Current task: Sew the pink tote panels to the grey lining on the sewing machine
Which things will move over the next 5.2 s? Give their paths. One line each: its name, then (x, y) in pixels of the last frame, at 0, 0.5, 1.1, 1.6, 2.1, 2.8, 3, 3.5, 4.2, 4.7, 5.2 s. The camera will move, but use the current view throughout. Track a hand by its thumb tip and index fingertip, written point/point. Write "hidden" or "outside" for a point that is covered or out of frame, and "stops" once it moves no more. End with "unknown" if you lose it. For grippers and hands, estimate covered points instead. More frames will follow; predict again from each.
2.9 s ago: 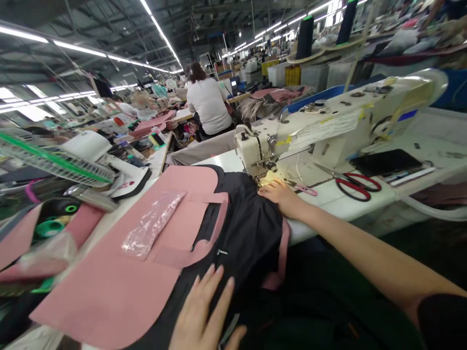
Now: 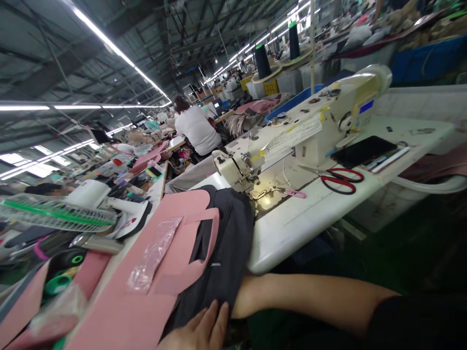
pink tote panel with dark grey lining: hidden (172, 271) (175, 267) (177, 256) (181, 248) (188, 250) (188, 251) (186, 260) (191, 279) (197, 281) (197, 282)

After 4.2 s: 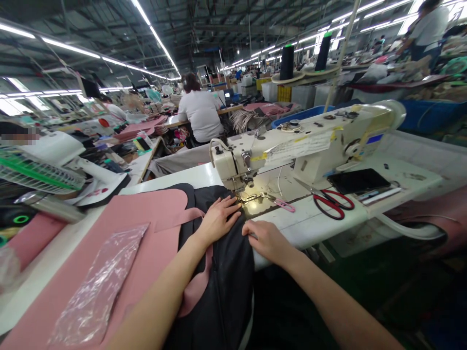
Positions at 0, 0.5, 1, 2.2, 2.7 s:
pink tote panel with dark grey lining: (150, 272) (156, 276) (156, 277) outside outside
left hand: (239, 213)/(242, 205) (240, 211)/(242, 205) (241, 216)/(242, 209) outside outside
right hand: (251, 235)/(243, 237) (256, 230)/(248, 230) (259, 232)/(248, 229) outside outside

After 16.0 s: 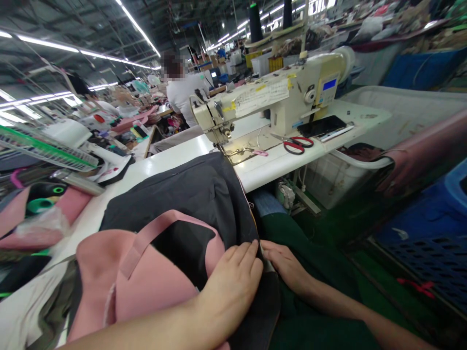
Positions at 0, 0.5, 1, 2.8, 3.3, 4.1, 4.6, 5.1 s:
pink tote panel with dark grey lining: (175, 258) (163, 246) (172, 230) (162, 217) (144, 199) (170, 208) (172, 217) (172, 225)
left hand: (255, 269)/(260, 260) (252, 264)/(252, 263) (227, 179)/(228, 171) unknown
right hand: (261, 253)/(248, 255) (260, 232)/(251, 230) (259, 228)/(249, 231) (250, 224)/(244, 229) (244, 223)/(241, 228) (237, 235)/(233, 235) (242, 231)/(236, 234) (247, 227)/(247, 232)

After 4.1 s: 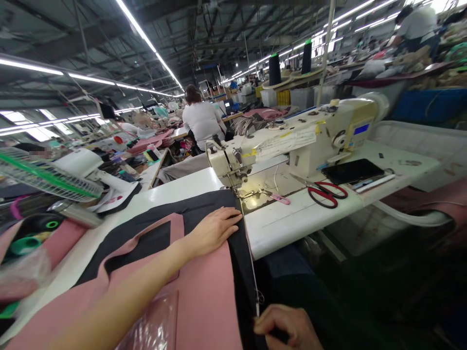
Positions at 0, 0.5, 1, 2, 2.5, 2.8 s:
pink tote panel with dark grey lining: (171, 284) (173, 301) (172, 315) (180, 284) (180, 268) (179, 267)
left hand: (239, 227)/(246, 218) (244, 225)/(251, 218) (242, 227)/(250, 220) (241, 217)/(248, 212) (238, 210)/(245, 206) (237, 208)/(243, 204)
right hand: (261, 336)/(256, 339) (269, 333)/(262, 340) (279, 333)/(278, 339) (277, 305)/(275, 310) (275, 288)/(270, 290) (275, 276)/(268, 283)

